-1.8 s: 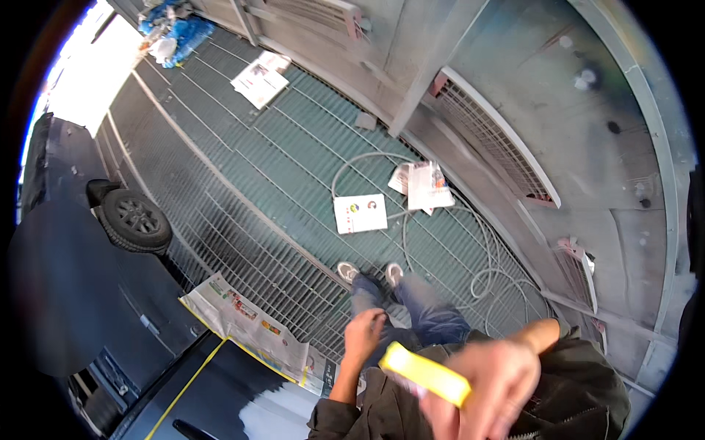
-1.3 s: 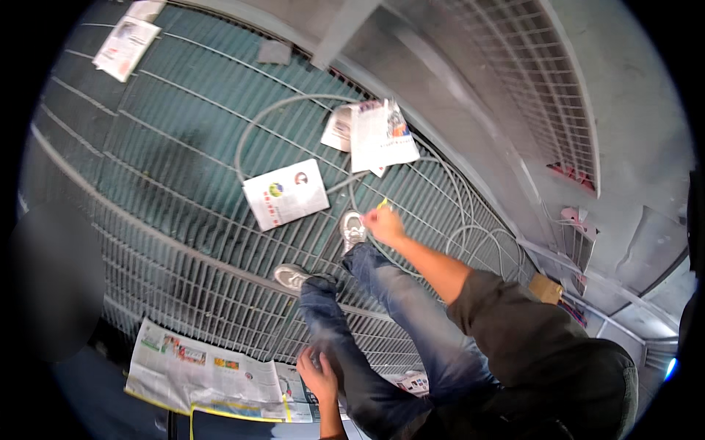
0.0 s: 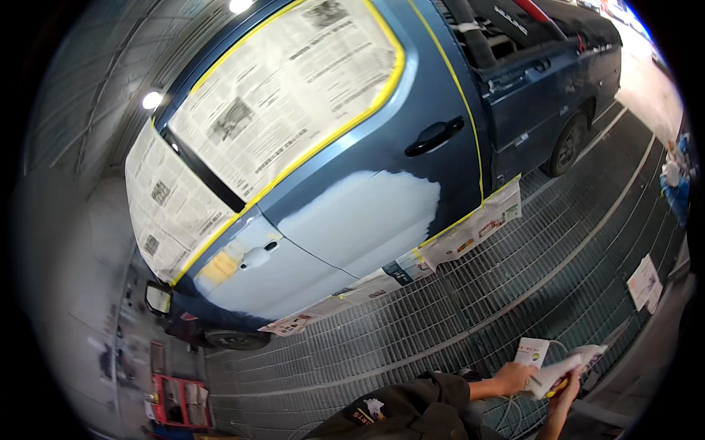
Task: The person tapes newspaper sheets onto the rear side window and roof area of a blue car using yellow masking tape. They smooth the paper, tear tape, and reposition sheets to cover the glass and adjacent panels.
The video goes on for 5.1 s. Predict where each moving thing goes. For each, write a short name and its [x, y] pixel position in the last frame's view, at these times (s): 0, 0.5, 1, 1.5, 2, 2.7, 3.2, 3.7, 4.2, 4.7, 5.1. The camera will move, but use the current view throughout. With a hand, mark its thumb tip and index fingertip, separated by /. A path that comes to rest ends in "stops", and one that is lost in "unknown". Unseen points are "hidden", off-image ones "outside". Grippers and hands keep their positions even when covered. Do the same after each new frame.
yellow masking tape roll: [559, 386] [536, 383] [530, 374] [513, 389] [493, 356] [495, 360] [580, 368] hidden [651, 276] [605, 303] [604, 368]
newspaper sheet: [564, 368] [536, 310] [506, 303] [502, 383] [460, 379] [467, 344] [534, 345] [576, 344] [513, 285] [507, 305] [526, 326]
left hand: [529, 383]/[535, 370] [519, 324]/[518, 320] [523, 327]/[517, 309] [305, 171]/[297, 178] [280, 185]/[270, 194] [316, 238]/[311, 242] [519, 355]/[517, 349] [519, 245]/[523, 247] [418, 233]/[418, 217] [474, 300]/[474, 295] [484, 318]/[477, 315]
right hand: [572, 366]/[563, 375] [498, 389]/[509, 389] [506, 384]/[512, 387] [501, 384]/[493, 393] [475, 362]/[472, 372] [475, 354]/[471, 364] [558, 360]/[545, 370] unknown

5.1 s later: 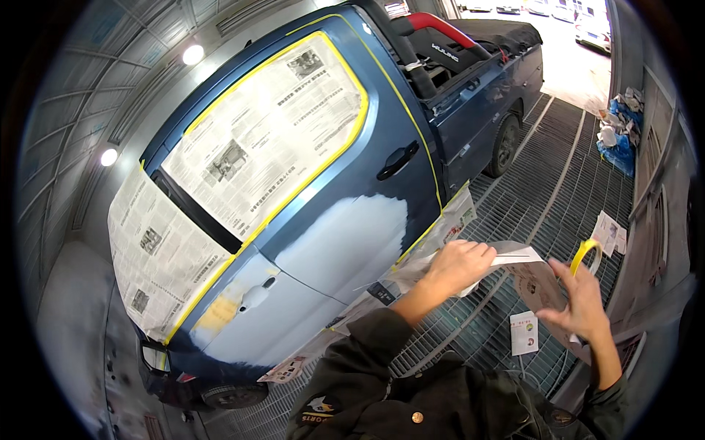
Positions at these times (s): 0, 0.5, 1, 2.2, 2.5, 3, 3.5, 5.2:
yellow masking tape roll: [586, 258] [581, 298] [607, 340] [593, 360] [521, 298] outside hidden hidden
newspaper sheet: [518, 273] [471, 290] [435, 279] [418, 270] [456, 300] [539, 425] hidden hidden
newspaper half sheet: hidden hidden hidden [550, 355] [532, 369] stops
left hand: [488, 263]/[483, 261] [458, 265]/[451, 266] [350, 205]/[342, 215] [393, 212]/[378, 221] [485, 302]/[482, 291] [578, 376]/[579, 377] unknown
right hand: [544, 308]/[553, 269] [557, 320]/[562, 319] [598, 339]/[593, 349] [578, 346]/[583, 345] [493, 321]/[503, 309] [550, 422]/[565, 422] unknown

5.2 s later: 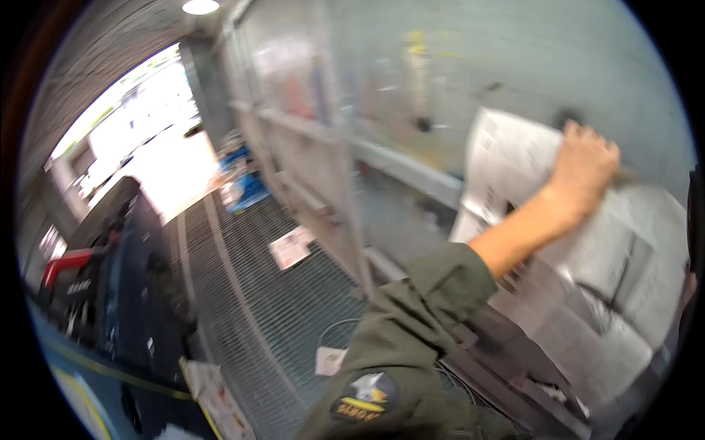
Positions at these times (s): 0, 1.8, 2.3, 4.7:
yellow masking tape roll: hidden [666, 175] [684, 197] hidden
newspaper sheet: [573, 258] [589, 195] [600, 203] [578, 320]
left hand: [598, 167]/[599, 164] [494, 62]/[484, 63] [550, 123]/[530, 86] [486, 294]/[488, 289]
right hand: [683, 245]/[683, 235] [688, 168]/[684, 160] unknown

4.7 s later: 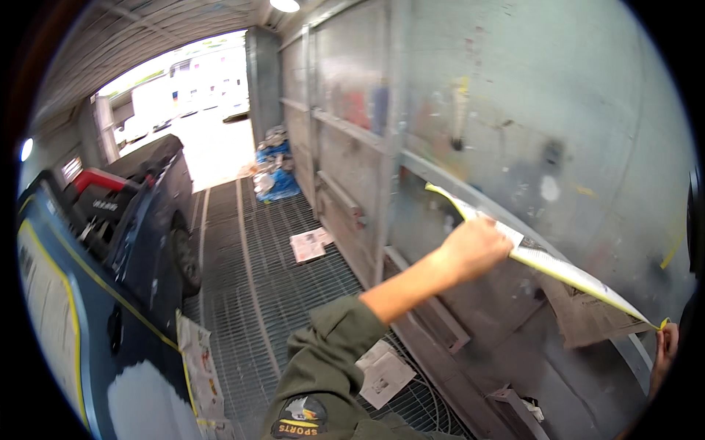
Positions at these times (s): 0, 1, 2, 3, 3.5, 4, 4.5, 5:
newspaper sheet: [567, 286] [178, 409] [117, 427] hidden hidden hidden hidden hidden
left hand: [498, 253]/[500, 250] outside unknown

